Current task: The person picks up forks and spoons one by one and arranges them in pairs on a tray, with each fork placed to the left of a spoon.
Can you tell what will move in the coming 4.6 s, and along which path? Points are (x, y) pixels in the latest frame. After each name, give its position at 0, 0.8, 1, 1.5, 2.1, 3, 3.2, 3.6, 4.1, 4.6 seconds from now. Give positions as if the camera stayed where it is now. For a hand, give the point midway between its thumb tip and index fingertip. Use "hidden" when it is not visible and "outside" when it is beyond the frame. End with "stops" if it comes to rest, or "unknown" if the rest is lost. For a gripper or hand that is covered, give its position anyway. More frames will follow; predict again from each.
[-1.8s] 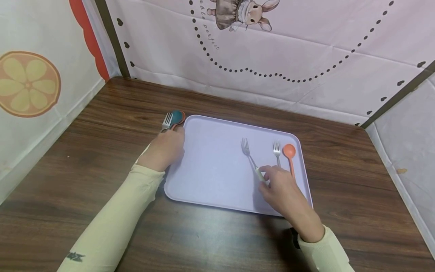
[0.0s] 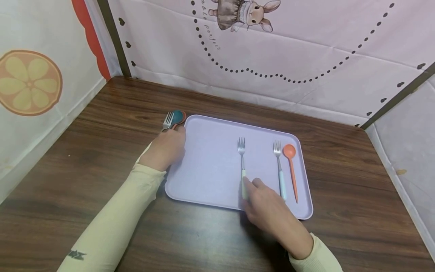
right hand: (235, 190) (230, 185) (230, 185) (236, 177) (246, 167) (255, 162) (260, 160) (269, 161) (278, 155) (283, 155)

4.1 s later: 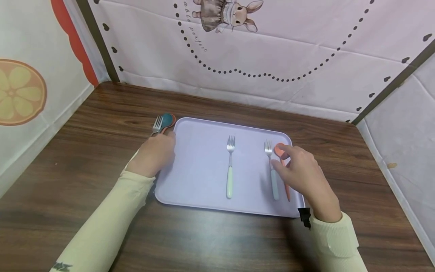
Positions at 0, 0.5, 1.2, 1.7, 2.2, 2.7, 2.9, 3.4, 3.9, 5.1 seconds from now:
left hand: (161, 145) (162, 146) (163, 146) (163, 146) (162, 148) (162, 148) (162, 147) (161, 136) (155, 138) (151, 143)
right hand: (267, 154) (273, 154) (280, 153) (282, 158) (287, 171) stops

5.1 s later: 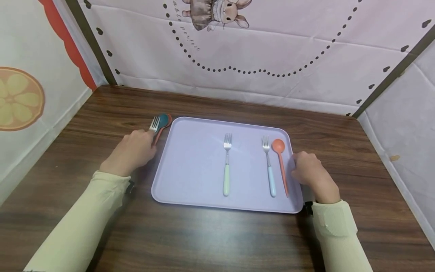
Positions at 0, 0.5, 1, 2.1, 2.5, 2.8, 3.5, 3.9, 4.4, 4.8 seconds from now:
dark teal spoon: (161, 123) (162, 124) (163, 126) (172, 133) (175, 143) (177, 145) (187, 148) (191, 151) (197, 154) (203, 156)
left hand: (147, 144) (148, 142) (149, 140) (159, 145) (164, 147) (166, 149) (176, 151) (181, 153) unknown

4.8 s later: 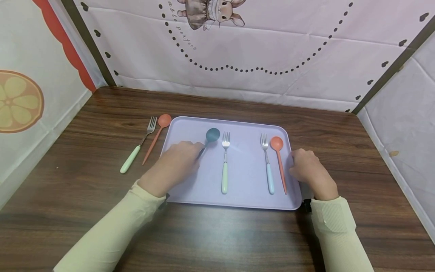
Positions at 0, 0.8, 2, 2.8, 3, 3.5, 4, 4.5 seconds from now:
dark teal spoon: (200, 155) (211, 158) (231, 157) (237, 158) (236, 169) (237, 162) (238, 157) (238, 157)
left hand: (192, 154) (202, 155) (216, 162) (234, 170) (228, 171) (227, 182) (230, 178) (231, 178)

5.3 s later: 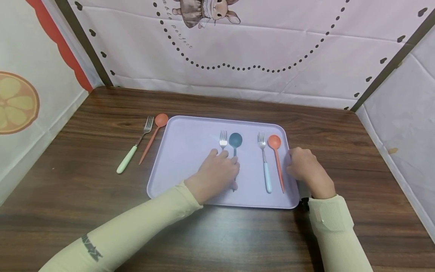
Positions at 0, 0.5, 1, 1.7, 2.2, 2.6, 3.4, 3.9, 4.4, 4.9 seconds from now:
left hand: (228, 176) (230, 179) (228, 173) (221, 174) (228, 184) (227, 180) (213, 167) (206, 164) (201, 162) (194, 158)

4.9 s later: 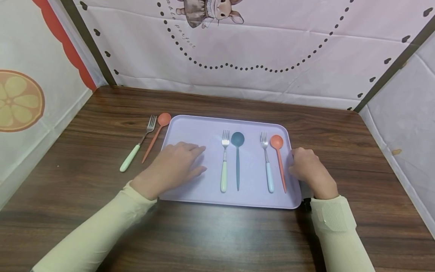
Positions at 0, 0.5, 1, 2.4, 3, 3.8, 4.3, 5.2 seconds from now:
orange spoon: (155, 138) (155, 138) (155, 138) (155, 138) (155, 138) (159, 131) (159, 131) (165, 130)
left hand: (196, 158) (191, 155) (184, 152) (157, 145) (152, 145) (146, 144) (146, 142) (150, 142)

